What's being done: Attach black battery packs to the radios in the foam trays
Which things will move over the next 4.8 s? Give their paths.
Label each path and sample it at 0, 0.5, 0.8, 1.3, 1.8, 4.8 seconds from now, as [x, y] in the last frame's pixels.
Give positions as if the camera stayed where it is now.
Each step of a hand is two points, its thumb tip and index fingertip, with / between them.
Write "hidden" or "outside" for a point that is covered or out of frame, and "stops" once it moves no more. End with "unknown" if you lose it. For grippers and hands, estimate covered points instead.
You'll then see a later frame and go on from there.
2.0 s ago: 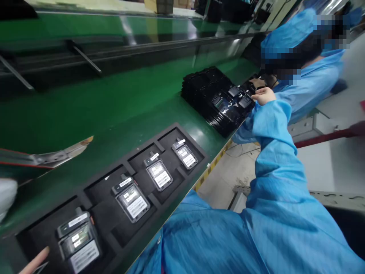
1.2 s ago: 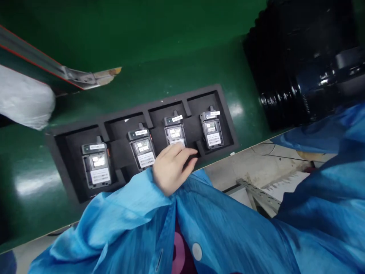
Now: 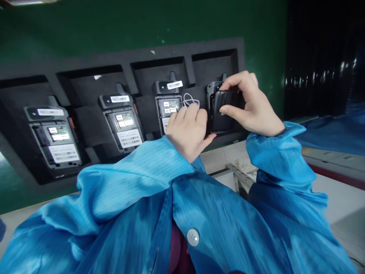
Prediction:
small tool with white cord loop: [190, 101] [191, 101] [193, 102] [194, 97] [121, 109] [138, 106]
left hand: [210, 133]/[202, 121] [210, 132]/[202, 121] [211, 133]/[204, 121] [213, 134]/[215, 99] [162, 142]/[159, 115] [177, 136]/[171, 112]
right hand: [217, 109]/[221, 91] [217, 108]/[218, 90] [217, 108]/[225, 76] [229, 111]/[226, 94] [231, 117]/[220, 99] unknown

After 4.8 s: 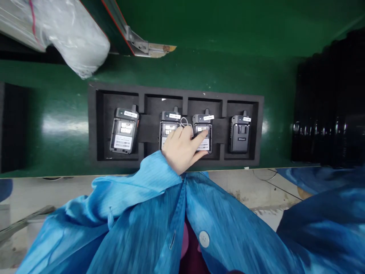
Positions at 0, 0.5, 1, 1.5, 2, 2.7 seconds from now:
black battery pack: hidden hidden [222, 130] [196, 136] [195, 136] [198, 136]
small tool with white cord loop: [184, 123] [189, 118] [171, 126] [178, 123] stops
left hand: [204, 150]/[205, 132] [205, 149]/[208, 127] [195, 155]/[188, 132] stops

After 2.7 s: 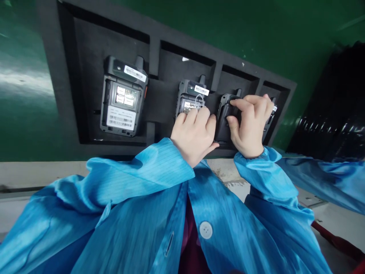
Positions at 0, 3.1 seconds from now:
black battery pack: [228, 122] [237, 131]
small tool with white cord loop: [199, 101] [201, 109]
left hand: [216, 140]/[213, 117] [215, 143]/[218, 125]
right hand: [229, 119]/[231, 102] outside

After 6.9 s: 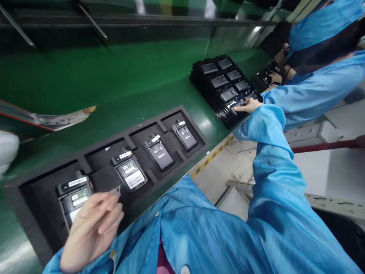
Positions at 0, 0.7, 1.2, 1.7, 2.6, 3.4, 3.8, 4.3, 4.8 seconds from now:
black battery pack: [240, 106] [191, 136] [122, 177] [122, 179] [132, 175] [130, 177] [129, 176] [117, 182] [123, 178]
black radio with barcode label: [130, 171] [130, 171] [130, 171] [130, 171] [130, 171] [128, 172] [127, 171] [120, 176] [121, 174]
small tool with white cord loop: [116, 191] [48, 224] [99, 191] [102, 189] [104, 184] [98, 185] [99, 187] hidden hidden
left hand: [110, 203]/[107, 195] [107, 206]/[104, 195] [139, 190]/[117, 179] [136, 191]/[116, 181] [140, 191]/[115, 174] [141, 192]/[117, 174] [139, 190]/[112, 177] [135, 193]/[106, 181] [138, 191]/[109, 181]

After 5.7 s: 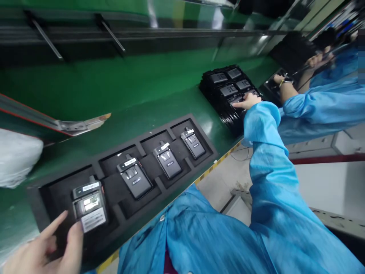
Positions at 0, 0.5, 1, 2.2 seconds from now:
black battery pack: [237, 101] [196, 127] [84, 197] [91, 215]
small tool with white cord loop: hidden hidden [38, 241] [49, 230]

